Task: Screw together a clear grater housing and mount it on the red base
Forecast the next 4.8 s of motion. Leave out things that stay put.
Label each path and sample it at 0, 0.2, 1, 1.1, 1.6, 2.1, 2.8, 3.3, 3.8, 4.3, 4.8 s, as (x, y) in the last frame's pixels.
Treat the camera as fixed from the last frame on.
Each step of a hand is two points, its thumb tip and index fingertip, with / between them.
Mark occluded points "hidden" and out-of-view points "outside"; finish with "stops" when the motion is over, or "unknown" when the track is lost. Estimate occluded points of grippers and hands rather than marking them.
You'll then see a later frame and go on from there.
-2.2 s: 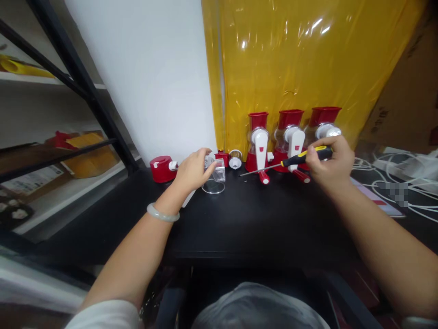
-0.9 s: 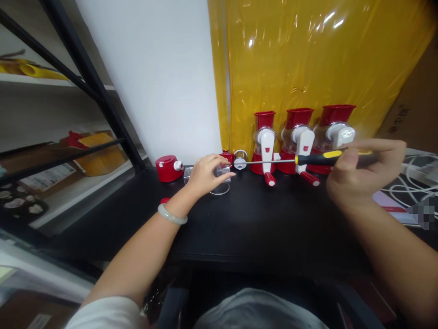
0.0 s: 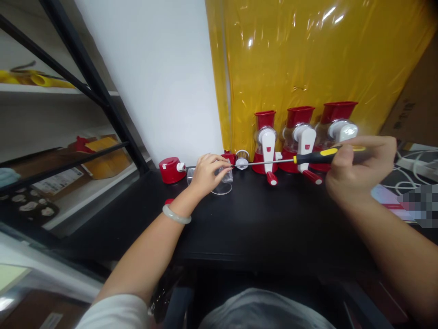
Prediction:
clear plastic grater housing: (223, 179) (223, 179) (224, 179) (224, 179) (224, 179) (224, 178) (223, 174) (224, 167) (224, 166) (227, 167) (229, 168)
left hand: (230, 168)/(230, 167) (230, 169)/(231, 168) (231, 170)/(231, 170) (231, 170)/(231, 170) (231, 171)/(233, 170) (229, 169)/(231, 169) (232, 175)/(228, 155) (231, 175)/(220, 155) (233, 176)/(222, 153) (236, 178)/(225, 154) (239, 181)/(229, 155)
right hand: (337, 150)/(340, 149) (335, 150)/(338, 149) (332, 150)/(335, 149) (331, 150)/(334, 150) (327, 155)/(331, 151) (321, 152)/(325, 147) (324, 140)/(325, 143) (319, 141)/(322, 148) (320, 140)/(324, 147) (319, 141)/(322, 148) (316, 141)/(320, 148)

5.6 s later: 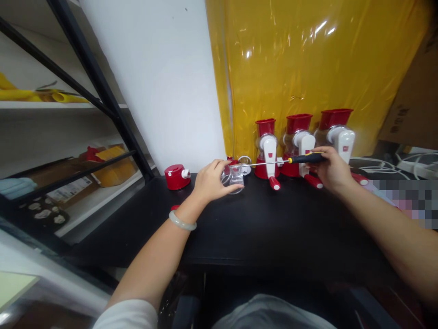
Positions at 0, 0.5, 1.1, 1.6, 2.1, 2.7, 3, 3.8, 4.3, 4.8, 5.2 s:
clear plastic grater housing: (233, 176) (233, 181) (235, 183) (234, 185) stops
right hand: (319, 157)/(316, 151) (309, 152)/(311, 158) (311, 159)/(307, 158) (314, 162)/(306, 160) (307, 153)/(307, 161) (309, 157)/(308, 159) (314, 147)/(309, 161) (313, 148)/(310, 158) (310, 152)/(309, 155) (316, 157)/(308, 154) (311, 151)/(310, 156)

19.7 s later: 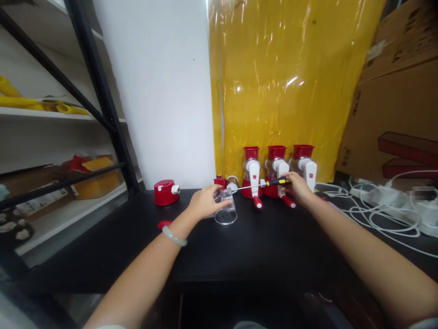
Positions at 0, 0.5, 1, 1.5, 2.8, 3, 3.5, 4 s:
left hand: (231, 201)/(222, 188) (230, 202)/(218, 191) (230, 201)/(214, 196) (230, 201)/(220, 202) stops

